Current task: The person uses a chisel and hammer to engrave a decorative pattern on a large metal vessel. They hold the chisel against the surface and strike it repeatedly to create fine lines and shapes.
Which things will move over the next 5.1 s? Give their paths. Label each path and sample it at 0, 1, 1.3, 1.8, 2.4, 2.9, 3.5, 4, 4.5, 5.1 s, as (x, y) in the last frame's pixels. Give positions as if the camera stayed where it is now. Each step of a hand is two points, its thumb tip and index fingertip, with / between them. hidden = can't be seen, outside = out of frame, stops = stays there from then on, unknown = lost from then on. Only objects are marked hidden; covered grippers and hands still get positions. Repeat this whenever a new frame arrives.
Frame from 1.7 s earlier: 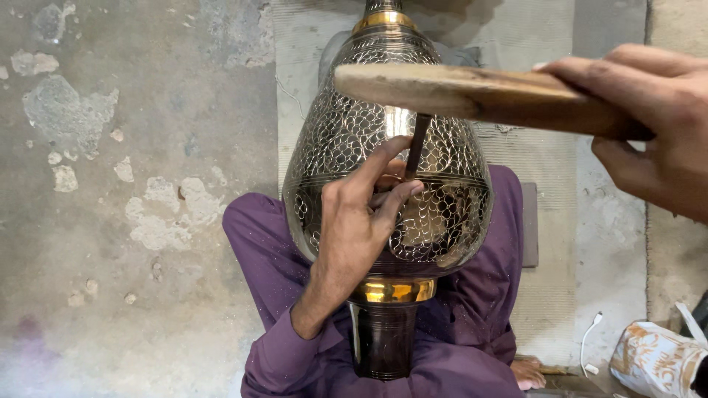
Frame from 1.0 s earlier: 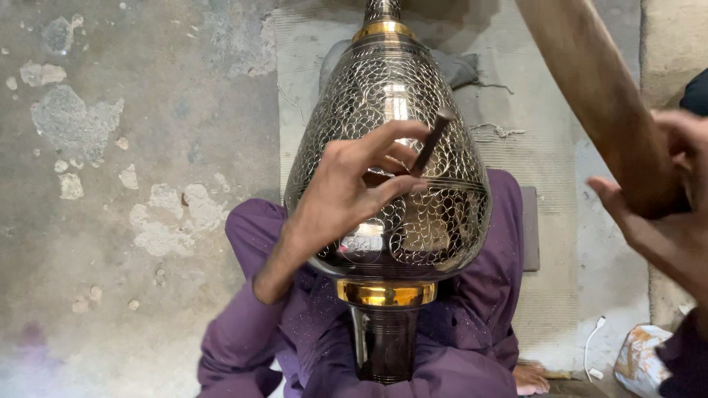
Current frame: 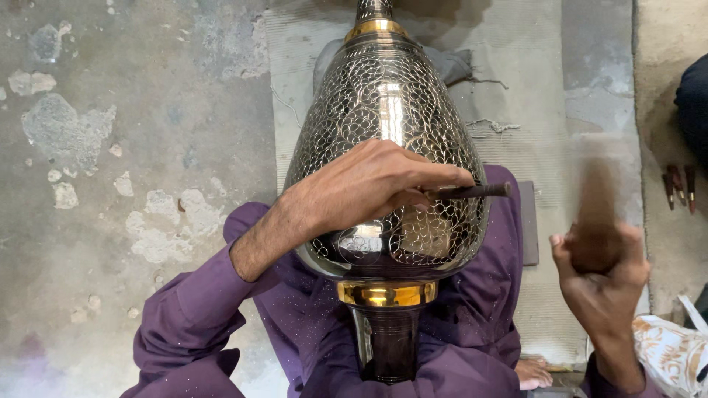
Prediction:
dark metal chisel: (471, 191) (466, 236) (478, 191) (476, 223) (469, 225) (468, 189) (443, 146) (418, 137) (456, 162) (471, 204)
flat wooden mallet stick: (597, 208) (641, 327) (552, 216) (634, 249) (542, 255) (571, 208) (595, 99) (557, 79) (658, 170) (602, 223)
left hand: (425, 207)/(468, 176) (419, 208)/(474, 216) (437, 203)/(488, 175) (425, 204)/(480, 204) (420, 196)/(478, 205) (426, 200)/(472, 176) (418, 172)/(438, 138) (408, 173)/(415, 132) (423, 191)/(453, 146) (425, 210)/(469, 191)
right hand: (555, 241)/(587, 232) (552, 255)/(578, 255) (535, 257)/(566, 240) (544, 261)/(572, 255) (548, 265)/(567, 259) (567, 247)/(599, 227) (602, 166)/(623, 103) (593, 149)/(599, 72) (584, 206)/(609, 176) (567, 242)/(606, 223)

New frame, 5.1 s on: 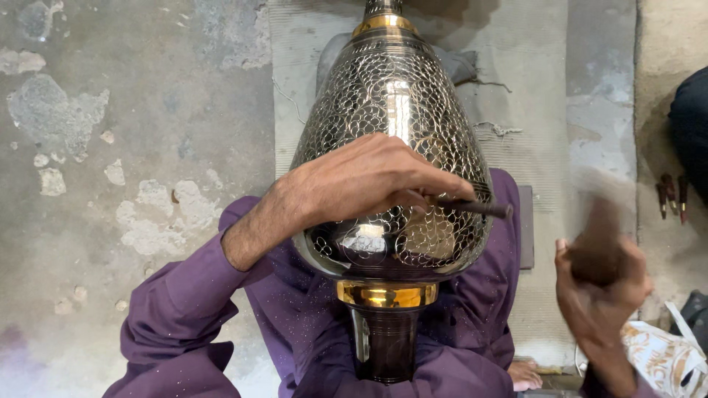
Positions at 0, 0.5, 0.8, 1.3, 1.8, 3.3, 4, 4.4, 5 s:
dark metal chisel: (472, 207) (465, 163) (471, 176) (459, 152) (412, 124) (444, 156) (459, 170) stops
flat wooden mallet stick: (597, 230) (540, 205) (547, 197) (556, 179) (529, 134) (539, 167) (562, 175) (564, 193) (560, 192)
left hand: (426, 211)/(471, 194) (427, 183)/(467, 149) (425, 194)/(474, 162) (423, 179)/(458, 143) (407, 164)/(412, 118) (416, 189)/(445, 144) (423, 195)/(459, 154) (425, 195)/(464, 156) (421, 198)/(459, 161)
right hand: (562, 248)/(602, 230) (528, 258)/(560, 217) (547, 248)/(583, 207) (580, 233)/(599, 176) (587, 183)/(573, 125) (575, 217)/(584, 160) (577, 226)/(598, 169) (575, 240)/(604, 193) (573, 237)/(593, 191)

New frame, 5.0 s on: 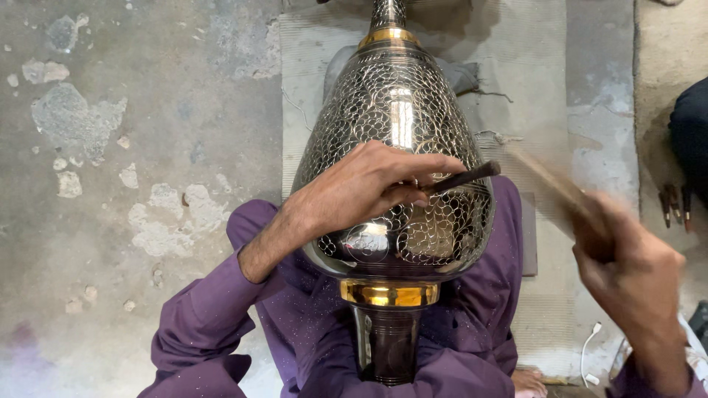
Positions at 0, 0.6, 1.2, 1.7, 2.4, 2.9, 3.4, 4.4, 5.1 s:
dark metal chisel: (462, 178) (397, 147) (450, 163) (475, 213) (469, 206) (457, 174) (413, 154) (427, 163) (470, 197)
flat wooden mallet stick: (562, 199) (648, 165) (629, 211) (563, 213) (573, 211) (546, 151) (506, 167) (499, 109) (546, 191)
left hand: (424, 202)/(461, 166) (394, 185)/(399, 137) (428, 201)/(453, 149) (432, 222)/(476, 205) (426, 215)/(463, 194) (432, 202)/(453, 165) (414, 192)/(412, 152) (421, 195)/(427, 154) (435, 219)/(471, 183)
right hand: (576, 244)/(595, 198) (555, 238)/(577, 202) (536, 249)/(551, 248) (514, 254)/(529, 261) (533, 242)/(550, 237) (565, 204)/(592, 177) (556, 205)/(554, 160) (568, 150)/(565, 103) (555, 226)/(574, 203)

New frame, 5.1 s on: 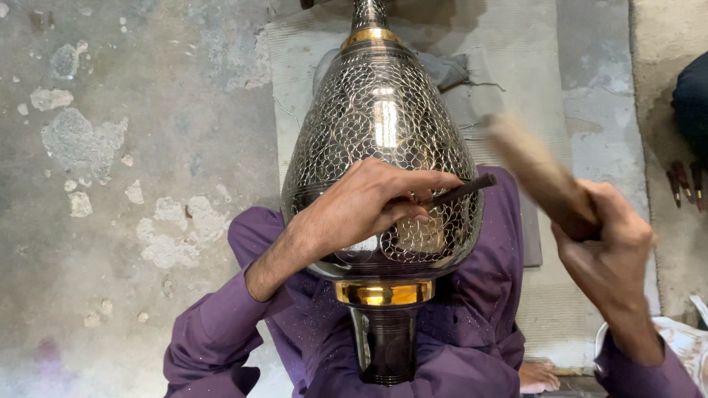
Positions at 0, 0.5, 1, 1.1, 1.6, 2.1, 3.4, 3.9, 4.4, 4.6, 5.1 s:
dark metal chisel: (461, 190) (458, 186) (478, 209) (481, 214) (477, 205) (451, 169) (474, 201) (437, 149) (420, 148) (417, 147) (434, 154)
flat wooden mallet stick: (544, 179) (539, 199) (526, 217) (627, 234) (629, 222) (633, 155) (632, 214) (532, 202) (612, 74) (505, 100) (529, 94)
left hand: (429, 215)/(461, 176) (430, 209)/(463, 172) (434, 216)/(474, 199) (434, 216)/(479, 202) (428, 217)/(463, 195) (428, 201)/(446, 158) (429, 221)/(461, 195) (422, 187)/(435, 142) (413, 186)/(418, 146) (414, 187)/(414, 145) (415, 190)/(429, 145)
right hand: (556, 214)/(573, 189) (543, 241)/(560, 211) (531, 252)/(548, 227) (539, 251)/(564, 240) (535, 246)/(557, 234) (557, 224)/(573, 209) (545, 235)/(567, 221) (543, 249)/(554, 213) (573, 147)/(591, 81) (571, 146)/(552, 85) (562, 164)/(573, 97)

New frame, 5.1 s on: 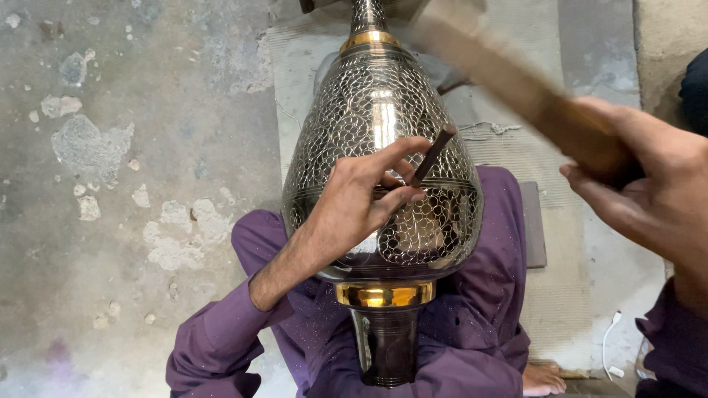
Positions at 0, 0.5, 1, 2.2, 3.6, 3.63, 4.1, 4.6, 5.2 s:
dark metal chisel: (434, 155) (439, 159) (467, 185) (476, 232) (435, 155) (434, 154) (432, 156) (414, 147) (426, 146)
flat wooden mallet stick: (529, 94) (522, 136) (559, 178) (638, 287) (557, 97) (600, 77) (516, 87) (519, 110) (559, 79)
left hand: (415, 191)/(429, 147) (424, 194)/(438, 152) (436, 210)/(469, 168) (432, 215)/(473, 215) (418, 192)/(430, 144) (418, 192)/(430, 146) (417, 193)/(426, 147) (407, 170)/(416, 133) (418, 181)/(425, 142)
right hand: (564, 164)/(574, 96) (582, 188)/(572, 132) (571, 227)/(594, 191) (554, 247)/(590, 245) (573, 160)/(595, 101) (569, 159)/(588, 104) (554, 149)/(555, 90) (558, 170)/(557, 109) (556, 154)/(574, 83)

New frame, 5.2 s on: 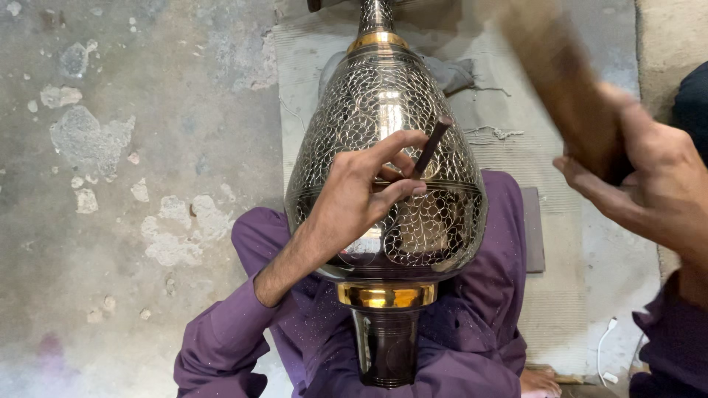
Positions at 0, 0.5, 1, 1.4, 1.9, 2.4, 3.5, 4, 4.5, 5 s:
dark metal chisel: (430, 148) (458, 162) (471, 179) (477, 210) (472, 219) (468, 178) (417, 146) (418, 137) (430, 138) (444, 151)
flat wooden mallet stick: (564, 86) (576, 117) (565, 167) (635, 242) (538, 230) (546, 166) (493, 95) (509, 67) (582, 59) (622, 95)
left hand: (421, 183)/(430, 145) (430, 193)/(456, 154) (433, 198)/(472, 166) (437, 215)/(482, 199) (430, 207)/(473, 203) (428, 199)/(458, 168) (412, 182)/(414, 142) (412, 171)/(417, 131) (415, 175)/(426, 135) (423, 183)/(443, 137)
right hand: (559, 160)/(579, 90) (572, 193)/(588, 128) (565, 231)/(597, 187) (542, 249)/(570, 234) (541, 248)/(563, 233) (577, 211)/(594, 175) (576, 123)/(544, 68) (558, 133)/(557, 56) (570, 131)/(582, 63) (561, 168)/(590, 107)

